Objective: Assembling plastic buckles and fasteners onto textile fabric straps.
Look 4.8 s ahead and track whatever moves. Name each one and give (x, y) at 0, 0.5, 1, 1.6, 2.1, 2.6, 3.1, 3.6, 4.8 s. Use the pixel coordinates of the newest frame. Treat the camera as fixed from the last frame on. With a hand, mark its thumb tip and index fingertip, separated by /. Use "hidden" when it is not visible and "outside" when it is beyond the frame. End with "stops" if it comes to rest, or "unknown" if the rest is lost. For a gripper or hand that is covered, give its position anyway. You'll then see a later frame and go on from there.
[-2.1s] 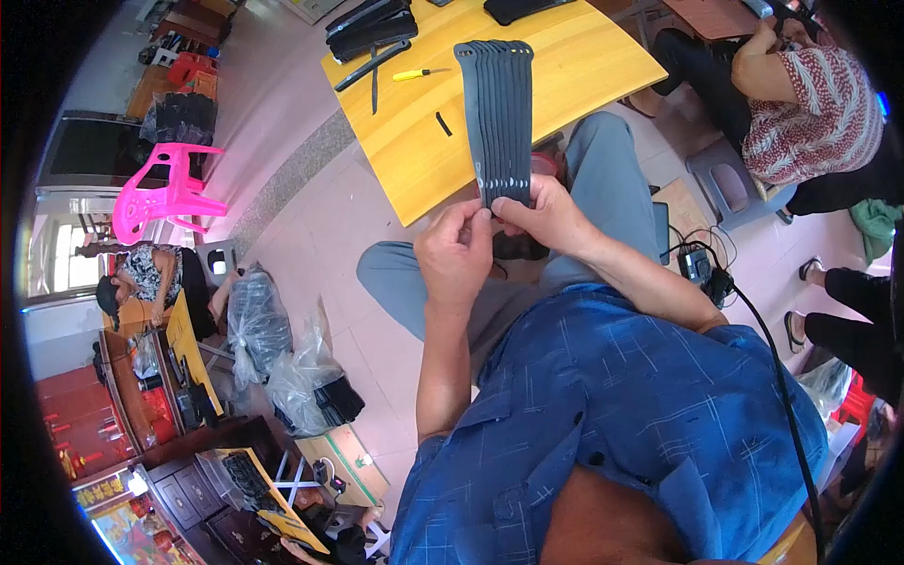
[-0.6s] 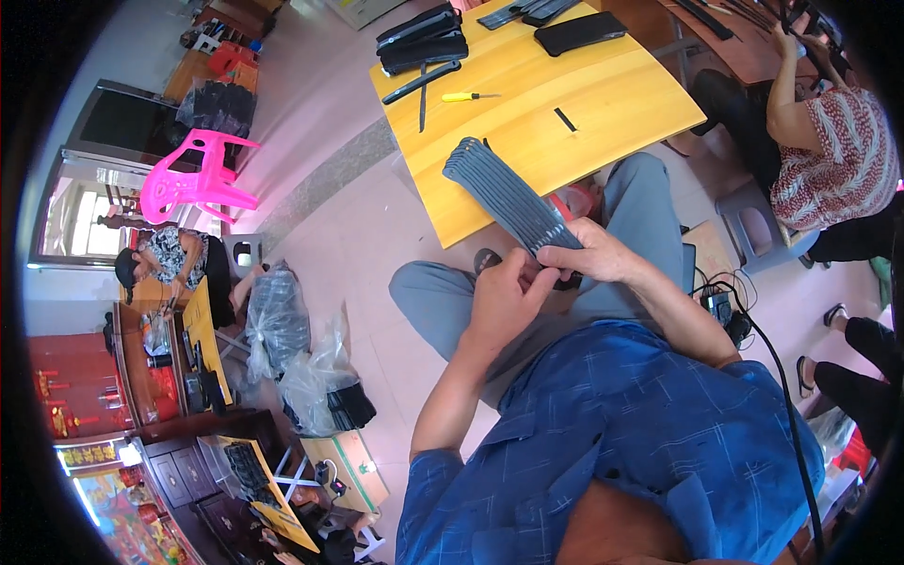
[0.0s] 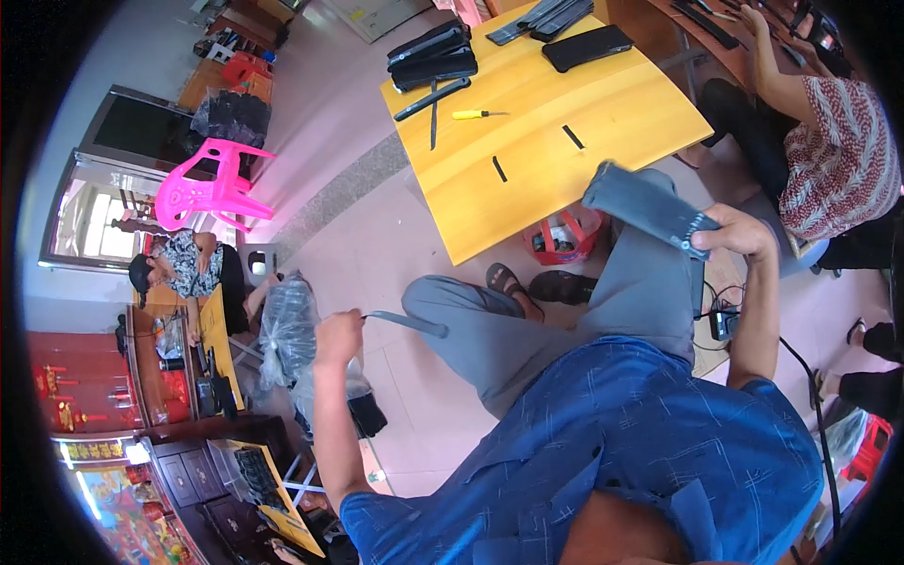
bundle of black straps: (650, 210) (618, 151) (624, 162) (578, 169) (588, 168) (566, 177) (552, 184) (543, 190) (552, 200)
black strap with buckle: (405, 321) (403, 146) (448, 168) (450, 158) stops
left hand: (360, 319)/(356, 323) (379, 197)/(386, 213) (421, 198)/(421, 213) (537, 233)/(528, 225) (562, 255)/(555, 244) (558, 259)/(552, 263) (557, 269)/(546, 270) (551, 270)/(544, 275) (568, 275)/(553, 281)
right hand: (692, 242)/(691, 247) (655, 201)/(641, 211) (658, 213)/(640, 220) (587, 224)/(572, 231) (570, 243)/(561, 239) (568, 255)/(563, 252) (565, 255)/(559, 259) (561, 259)/(557, 263) (573, 256)/(568, 280)

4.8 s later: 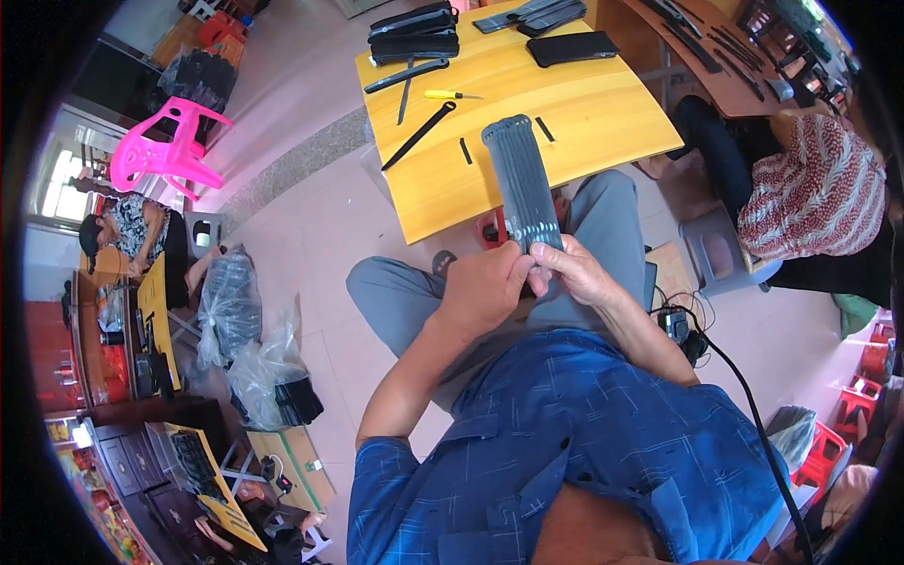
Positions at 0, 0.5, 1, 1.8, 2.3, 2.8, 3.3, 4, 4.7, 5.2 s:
bundle of black straps: (523, 185) (566, 263) (656, 155) (632, 173) (622, 163) (626, 169) (612, 167) (587, 149) (582, 159) (573, 159)
black strap with buckle: hidden (452, 290) (338, 182) (577, 101) (586, 92) (577, 83) stops
left hand: (531, 262)/(514, 266) (393, 303)/(368, 310) (290, 228)/(293, 255) (536, 99)/(524, 109) (545, 94)/(535, 105) (542, 97)/(526, 108) (535, 91)/(524, 91) (535, 212)/(535, 196) (528, 235)/(527, 230) (529, 237)/(524, 233)
right hand: (538, 243)/(529, 268) (614, 286)/(628, 298) (657, 208)/(638, 221) (624, 222)/(599, 232) (616, 208)/(590, 217) (605, 214)/(585, 223) (592, 218)/(572, 224) (552, 205)/(537, 210) (540, 232)/(537, 236) (540, 235)/(542, 238)

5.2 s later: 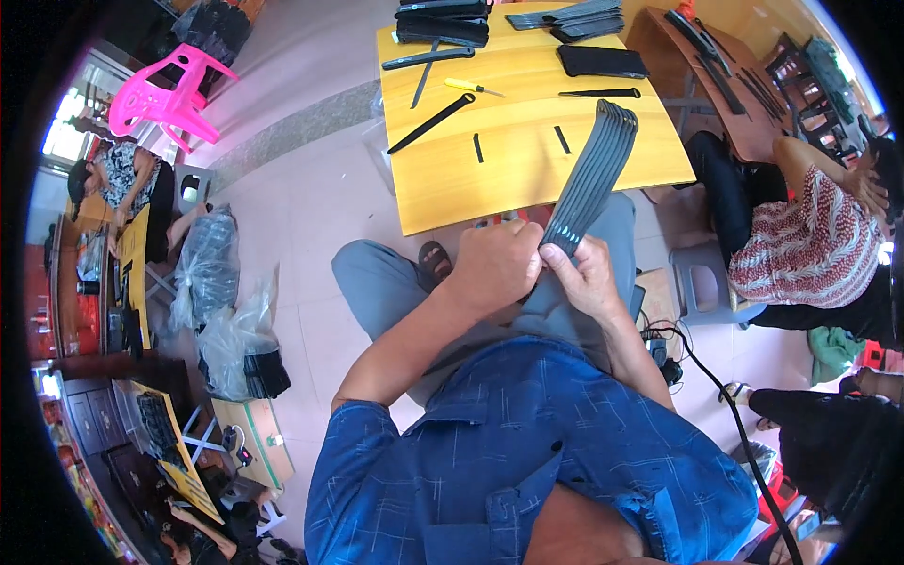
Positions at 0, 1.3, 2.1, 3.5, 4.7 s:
bundle of black straps: (592, 178) (640, 202) (748, 149) (576, 159) (607, 154)
black strap with buckle: hidden (294, 212) (494, 32) (537, 66) (537, 66)
left hand: (533, 249)/(529, 244) (207, 248)/(225, 244) (467, 26)/(485, 35) (527, 185)/(523, 177) (538, 220)/(536, 212)
right hand: (545, 249)/(546, 252) (679, 245)/(661, 253) (720, 251)/(705, 264) (565, 225)/(547, 225) (551, 221)/(549, 206)

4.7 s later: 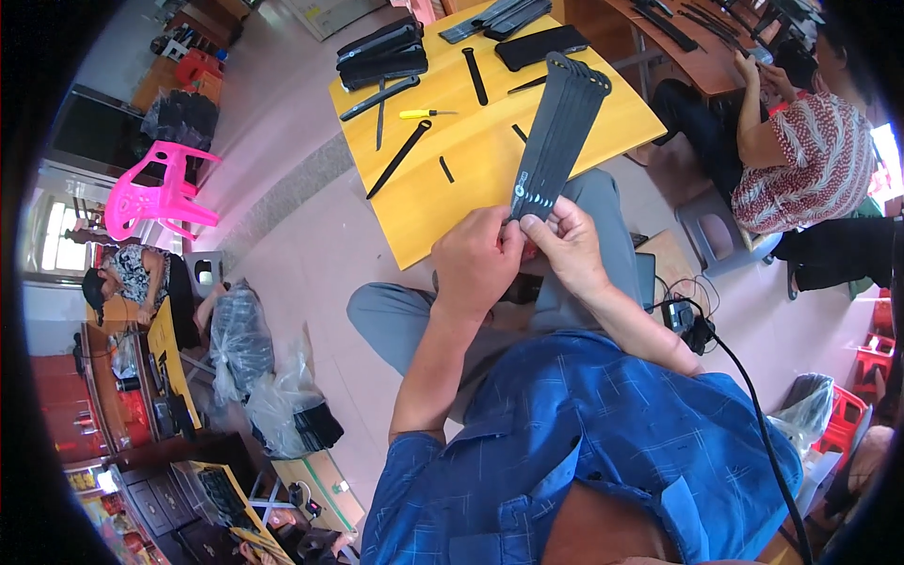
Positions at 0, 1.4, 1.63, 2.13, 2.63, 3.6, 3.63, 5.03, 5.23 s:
bundle of black straps: (558, 138) (534, 150) (533, 150) (536, 149) (506, 182) (698, 169) (698, 165) (635, 141) (609, 142)
black strap with buckle: hidden hidden hidden hidden hidden (312, 300) (269, 288) (579, 98) (579, 98)
left hand: (511, 224)/(507, 216) (508, 232)/(510, 228) (511, 233)/(512, 231) (514, 237)/(510, 239) (542, 281)/(521, 272) (284, 379)/(282, 375) (260, 370)/(265, 375) (551, 146)/(538, 145) (573, 209)/(562, 203)
right hand: (525, 220)/(520, 206) (528, 230)/(528, 218) (528, 232)/(530, 220) (521, 232)/(520, 230) (530, 264)/(532, 273) (710, 203)/(696, 215) (716, 202)/(701, 212) (620, 195)/(611, 185) (594, 198)/(588, 188)

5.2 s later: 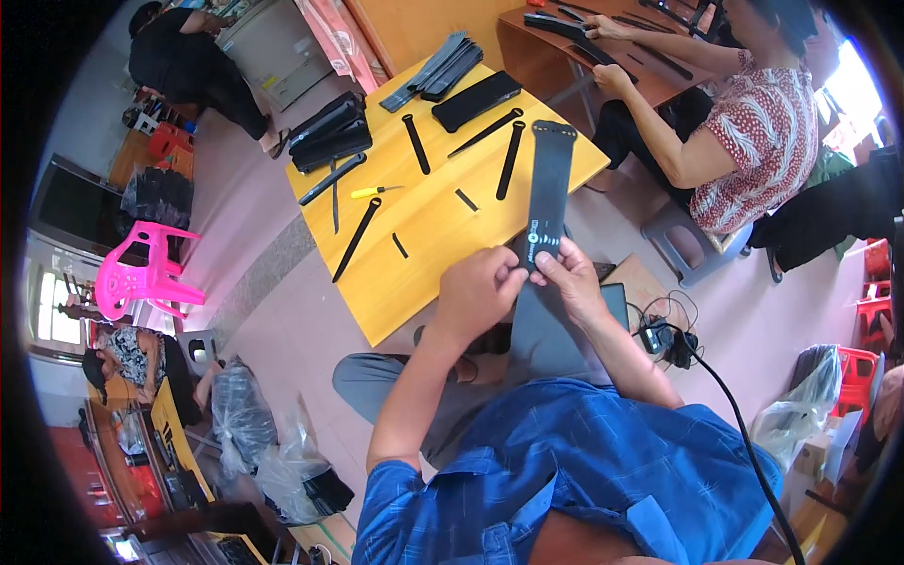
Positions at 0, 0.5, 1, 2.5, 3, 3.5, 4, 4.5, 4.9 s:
bundle of black straps: (548, 195) (507, 219) (499, 227) (476, 252) (467, 262) (463, 271) (463, 311) (595, 226) (606, 262)
black strap with buckle: hidden hidden hidden hidden hidden hidden hidden (255, 438) (394, 299)
left hand: (521, 271)/(509, 267) (503, 301)/(491, 299) (495, 306)/(483, 307) (495, 338)/(486, 342) (492, 337)/(477, 341) (491, 345)/(478, 353) (468, 370)/(454, 376) (269, 496)/(281, 490) (378, 324)/(373, 340)
right hand: (540, 254)/(534, 244) (509, 281)/(502, 273) (500, 297)/(495, 292) (497, 308)/(490, 302) (492, 321)/(488, 316) (497, 333)/(489, 327) (522, 318)/(519, 319) (630, 243)/(625, 242) (631, 274)/(616, 270)

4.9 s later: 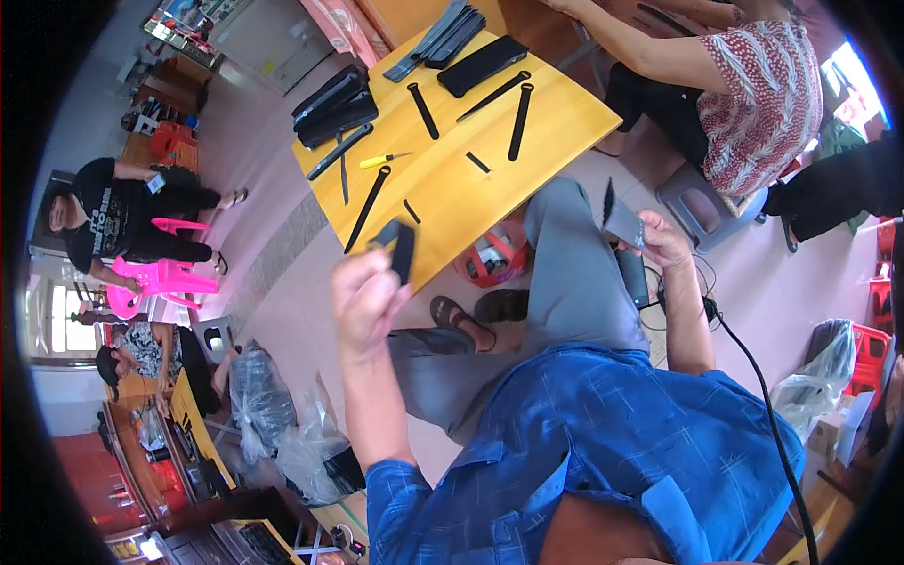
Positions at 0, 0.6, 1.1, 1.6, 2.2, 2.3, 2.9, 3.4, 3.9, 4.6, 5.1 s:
bundle of black straps: (621, 219) (627, 234) (593, 217) (540, 144) (468, 176) (477, 176) (475, 185) (460, 207) (450, 210) (528, 282) (583, 152)
black strap with buckle: (403, 251) (541, 134) (547, 138) stops
black strap with buckle: hidden hidden hidden hidden hidden hidden hidden hidden hidden (458, 348) (318, 301)
left hand: (388, 280)/(384, 299) (535, 163)/(537, 177) (527, 176)/(523, 188) (511, 235)/(505, 233) (467, 265)/(460, 255) (468, 266)/(462, 255) (475, 272)/(468, 269) (480, 285)/(469, 287) (486, 291)/(475, 294) (413, 385)/(387, 387) (300, 363)/(306, 379)
right hand: (647, 231)/(632, 227) (653, 245)/(633, 238) (634, 235)/(614, 231) (563, 205)/(551, 198) (478, 248)/(470, 248) (478, 250)/(473, 254) (485, 264)/(497, 271) (488, 277)/(491, 280) (490, 276)/(471, 278) (581, 264)/(596, 276) (616, 191)/(599, 199)

